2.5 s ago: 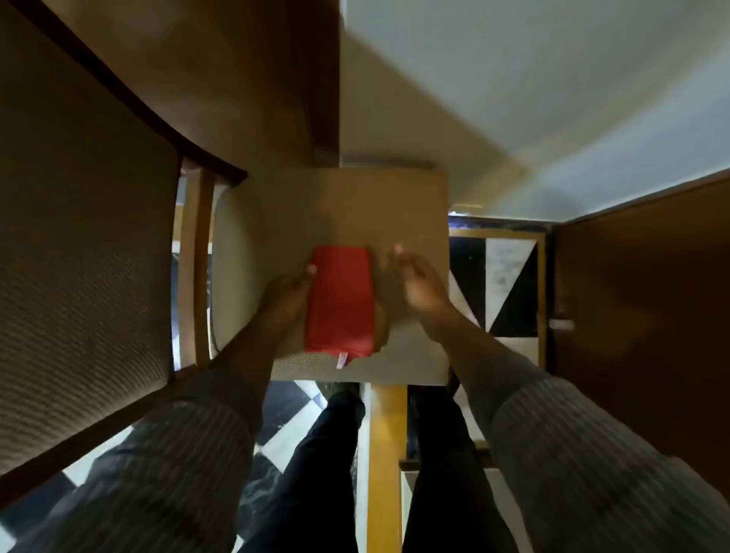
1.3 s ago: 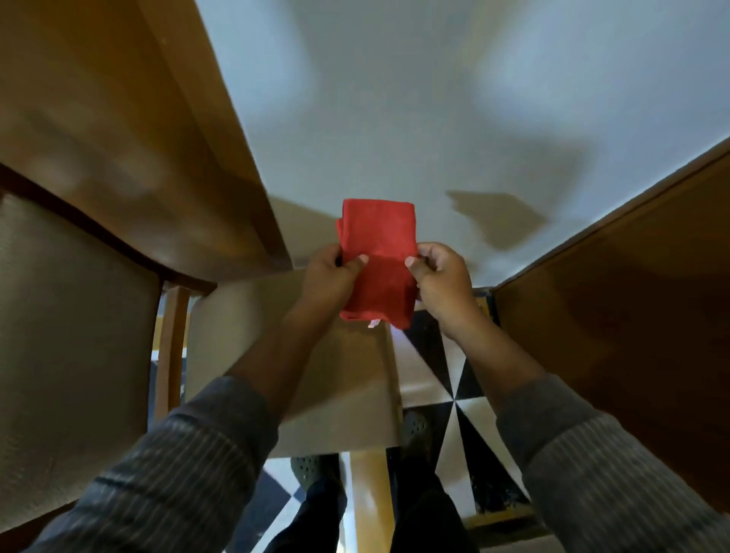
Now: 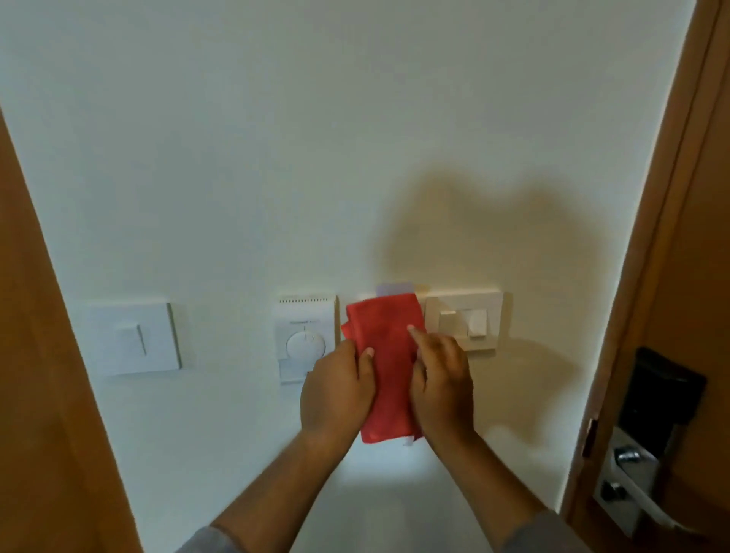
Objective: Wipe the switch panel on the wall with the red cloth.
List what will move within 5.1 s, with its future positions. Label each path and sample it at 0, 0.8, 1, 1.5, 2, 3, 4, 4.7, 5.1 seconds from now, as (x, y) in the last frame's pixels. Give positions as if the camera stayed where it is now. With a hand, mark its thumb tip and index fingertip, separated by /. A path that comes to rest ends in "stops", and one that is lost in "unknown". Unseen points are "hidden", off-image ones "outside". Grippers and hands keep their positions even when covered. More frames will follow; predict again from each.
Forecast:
red folded cloth: (386, 365) (384, 351) (388, 354) (392, 354) (399, 357) (400, 353) (391, 349) (403, 359) (400, 361)
left hand: (366, 342)/(367, 361) (298, 205)/(243, 143) (300, 206)/(246, 141) (321, 215)/(275, 148) (331, 212)/(281, 148) (332, 216)/(284, 151) (334, 216)/(284, 154) (336, 225)/(285, 161) (338, 227)/(285, 162)
right hand: (419, 354)/(414, 329) (362, 341)/(375, 301) (355, 355)/(368, 312) (368, 363)/(367, 321) (368, 365)/(370, 322) (374, 350)/(385, 309) (362, 342)/(379, 301) (374, 365)/(370, 328) (370, 366)/(365, 328)

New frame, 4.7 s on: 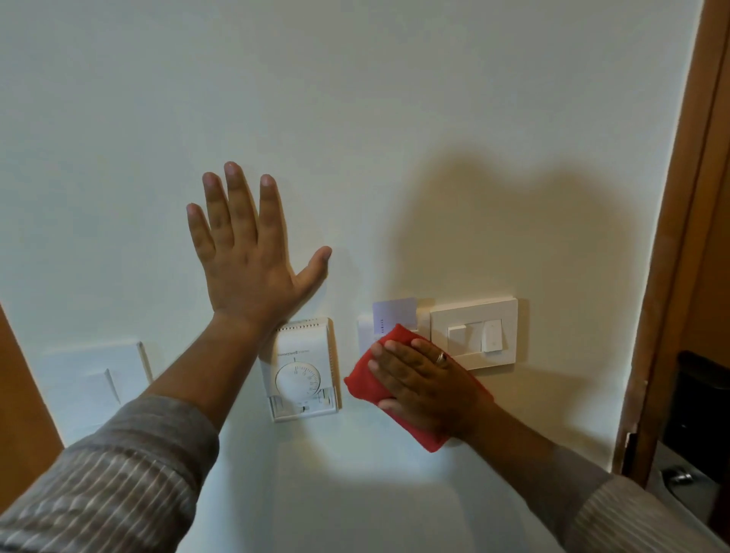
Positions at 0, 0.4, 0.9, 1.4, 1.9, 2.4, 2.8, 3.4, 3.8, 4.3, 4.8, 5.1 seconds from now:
red folded cloth: (411, 385) (407, 389) (396, 377) (392, 383) (391, 391) (391, 382) (401, 383) (394, 393) (397, 394) (402, 390) (409, 394) (402, 434)
left hand: (322, 241)/(258, 174) (325, 243)/(258, 176) (325, 242)/(252, 178) (324, 239)/(246, 176) (325, 241)/(246, 177) (324, 241)/(246, 179) (325, 244)/(247, 180) (325, 242)/(248, 177) (323, 242)/(246, 178) (323, 243)/(246, 180) (313, 252)/(245, 187) (328, 470)/(325, 413)
right hand: (379, 393)/(371, 353) (374, 395)/(365, 354) (367, 379)/(375, 327) (354, 390)/(366, 335) (356, 412)/(363, 351) (352, 389)/(369, 331) (368, 387)/(372, 337) (366, 395)/(359, 350) (375, 396)/(366, 354) (399, 369)/(395, 334) (415, 354)/(436, 339) (405, 381)/(419, 377)

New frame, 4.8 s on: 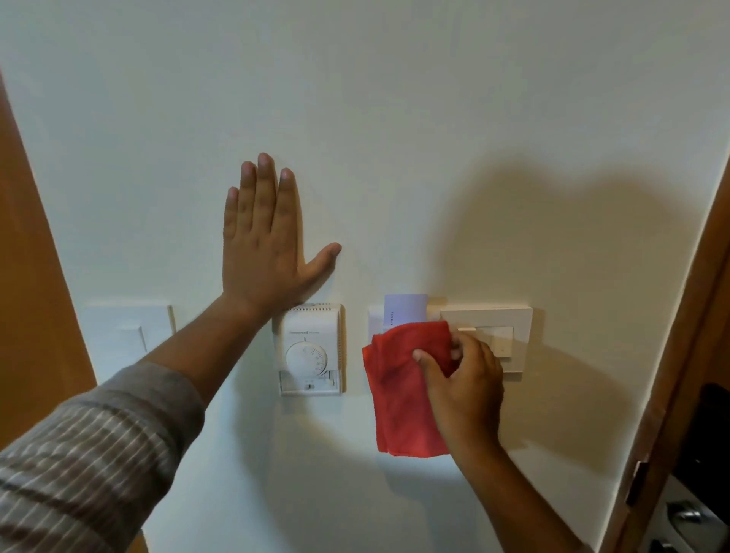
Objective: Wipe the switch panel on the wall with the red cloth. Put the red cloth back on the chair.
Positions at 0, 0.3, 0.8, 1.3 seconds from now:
red folded cloth: (409, 388) (397, 424) (215, 550) outside
left hand: (332, 239)/(275, 171) (320, 444)/(324, 392) (193, 486)/(222, 492) outside
right hand: (419, 350)/(442, 338) (405, 374)/(420, 372) (244, 496)/(265, 494) outside

